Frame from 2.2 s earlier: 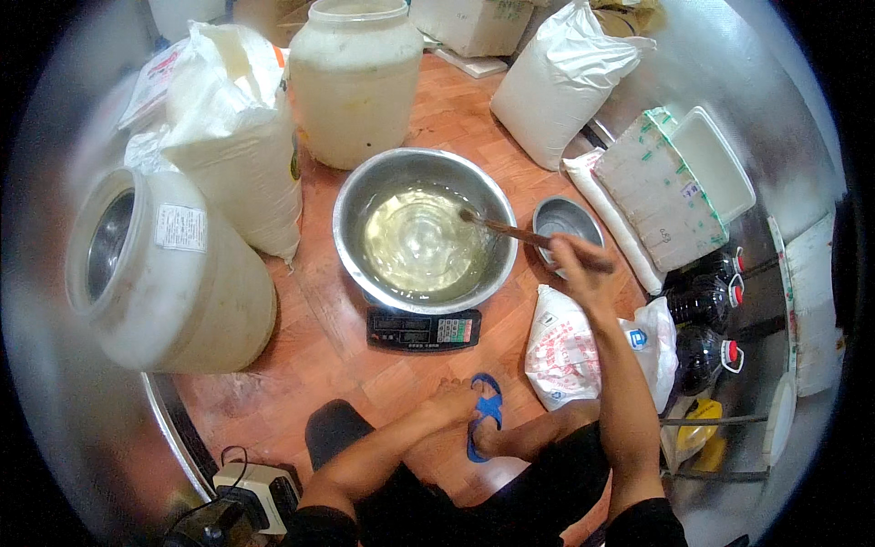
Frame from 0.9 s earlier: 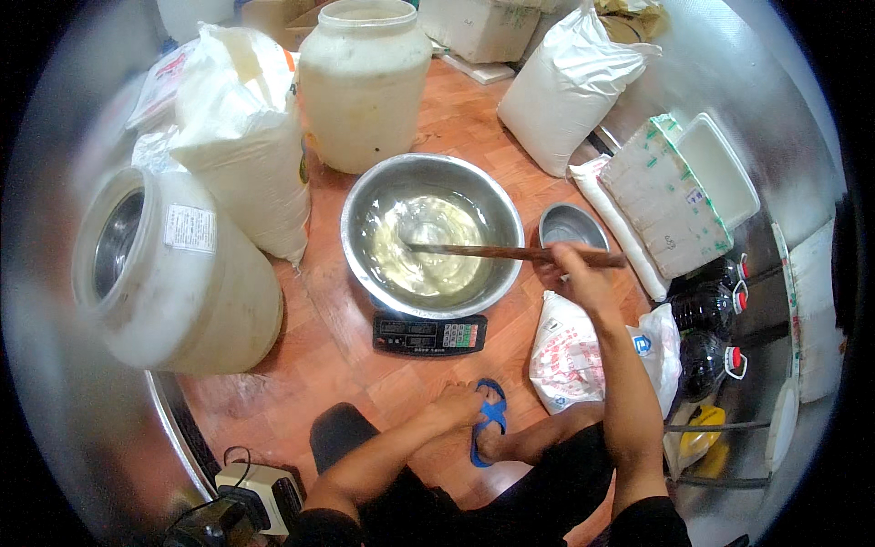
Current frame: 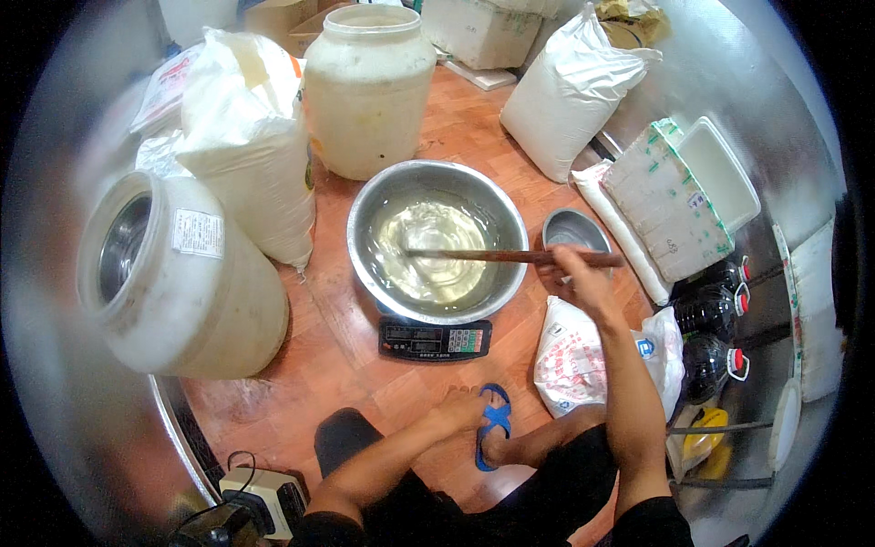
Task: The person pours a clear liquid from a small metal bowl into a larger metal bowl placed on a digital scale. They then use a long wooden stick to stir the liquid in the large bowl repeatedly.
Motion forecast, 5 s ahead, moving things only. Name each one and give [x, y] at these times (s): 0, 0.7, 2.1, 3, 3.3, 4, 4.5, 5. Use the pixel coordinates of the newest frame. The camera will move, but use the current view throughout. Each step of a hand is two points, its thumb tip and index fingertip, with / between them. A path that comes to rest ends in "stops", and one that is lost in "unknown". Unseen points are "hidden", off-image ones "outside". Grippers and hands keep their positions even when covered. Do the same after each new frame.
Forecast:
long wooden stick: [517, 256] [524, 243] [529, 245] [551, 251] [532, 262] [545, 250] [548, 251] [566, 260]
right hand: [558, 252]/[548, 253] [559, 253]/[551, 249] [560, 254]/[555, 249] [575, 250]/[569, 252] [576, 246]/[566, 256] [569, 255]/[563, 257] [578, 253]/[572, 253] [593, 256]/[586, 260]

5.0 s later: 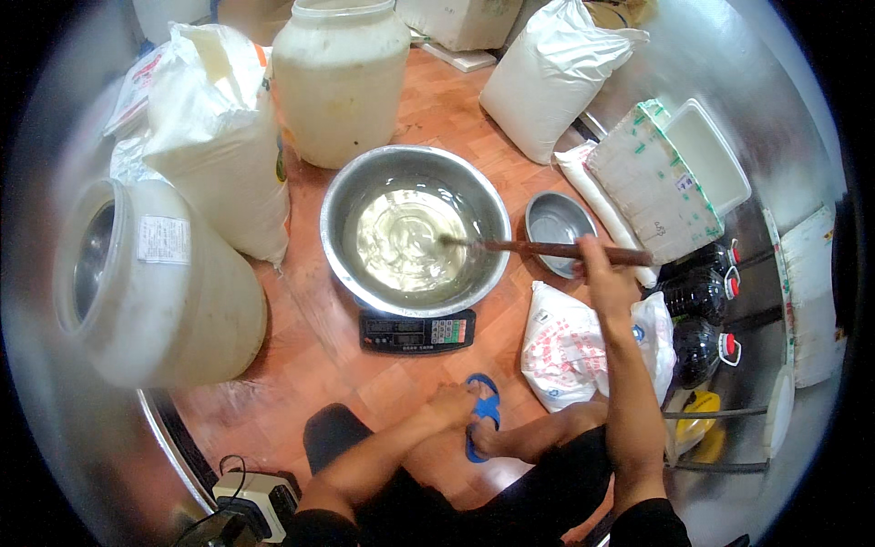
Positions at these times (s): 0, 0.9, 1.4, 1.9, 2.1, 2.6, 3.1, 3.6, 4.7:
long wooden stick: [547, 249] [516, 268] [494, 260] [490, 262] [513, 245] [520, 244] [520, 248] [506, 245] [456, 258]
right hand: [576, 244]/[568, 248] [572, 256]/[561, 259] [555, 253]/[543, 252] [551, 257]/[541, 255] [560, 247]/[555, 244] [569, 241]/[562, 243] [567, 245]/[559, 247] [549, 250]/[540, 248] [500, 282]/[494, 263]

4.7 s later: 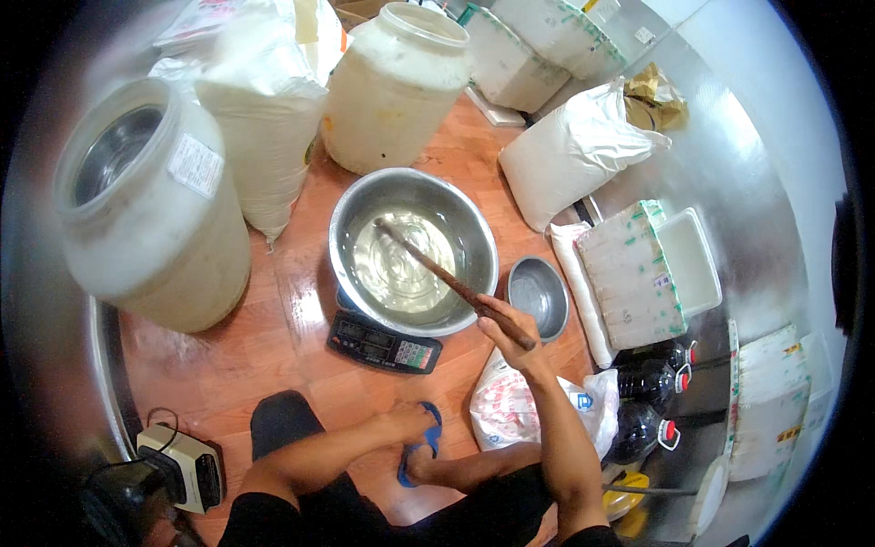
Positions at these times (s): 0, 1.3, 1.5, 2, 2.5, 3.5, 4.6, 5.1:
long wooden stick: [457, 286] [496, 290] [468, 278] [481, 276] [491, 276] [494, 304] [490, 282] [487, 283]
right hand: [490, 317]/[487, 300] [545, 296]/[538, 294] [499, 307]/[496, 295] [523, 301]/[517, 297] [539, 296]/[532, 292] [565, 300]/[550, 306] [537, 302]/[528, 302] [539, 300]/[528, 298]

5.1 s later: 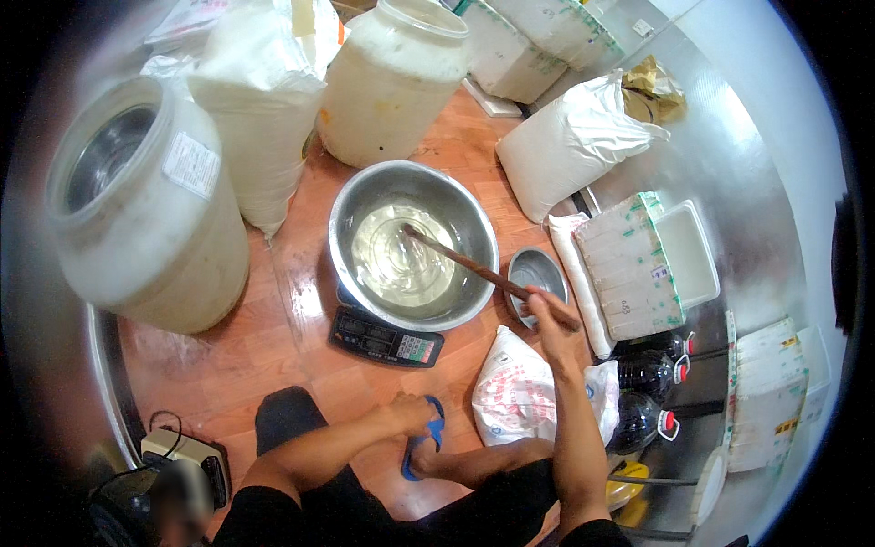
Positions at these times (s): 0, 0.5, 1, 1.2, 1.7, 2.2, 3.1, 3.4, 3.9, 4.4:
long wooden stick: [494, 278] [490, 276] [489, 276] [502, 297] [492, 293] [492, 292] [477, 279] [520, 289] [527, 295] [527, 293]
right hand: [546, 294]/[534, 292] [535, 299]/[528, 293] [525, 302]/[521, 294] [565, 295]/[553, 297] [550, 298]/[539, 296] [553, 300]/[541, 300] [521, 308]/[515, 298] [565, 298]/[555, 298] [581, 293]/[569, 299] [574, 295]/[564, 298]

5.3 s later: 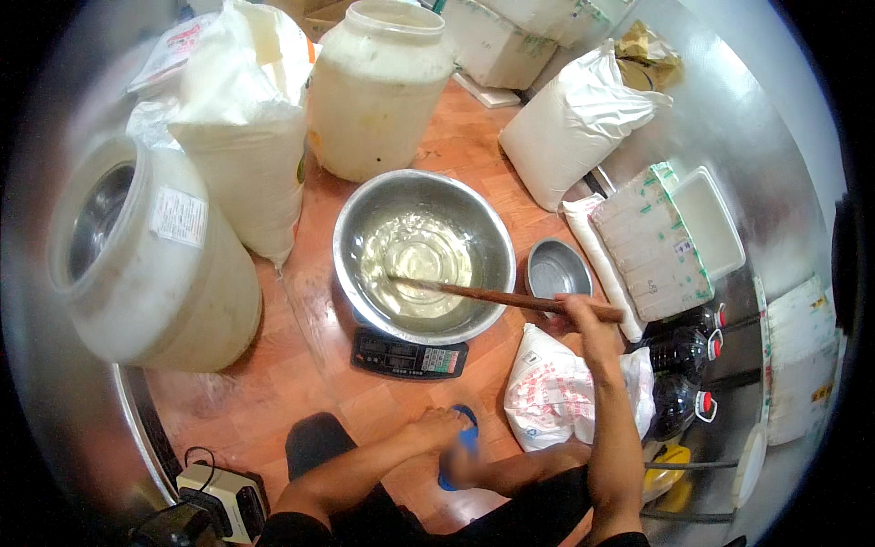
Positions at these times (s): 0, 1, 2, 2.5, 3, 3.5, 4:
long wooden stick: [506, 298] [489, 285] [521, 283] [524, 287] [541, 291] [560, 311] [530, 313]
right hand: [571, 300]/[559, 298] [535, 314]/[529, 299] [566, 305]/[558, 298] [566, 309]/[560, 303] [583, 300]/[574, 300] [613, 300]/[599, 307] [593, 303]/[581, 307]

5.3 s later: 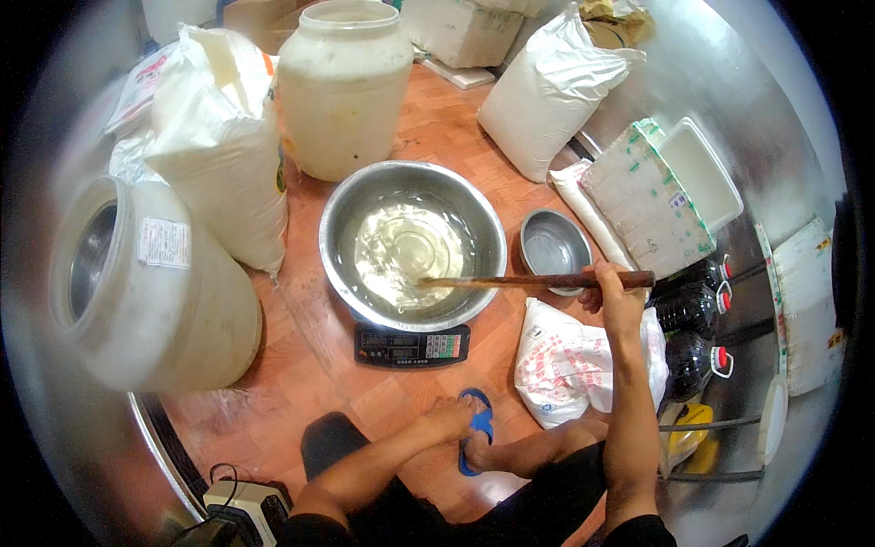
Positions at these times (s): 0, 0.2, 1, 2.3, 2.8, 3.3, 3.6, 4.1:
long wooden stick: [537, 280] [497, 255] [485, 268] [534, 269] [532, 267] [531, 268] [472, 272] [467, 264]
right hand: [589, 266]/[579, 274] [532, 283]/[527, 271] [537, 276]/[528, 272] [589, 261]/[577, 266] [585, 257]/[576, 262] [591, 251]/[580, 260] [528, 284]/[519, 273] [520, 288]/[512, 274]

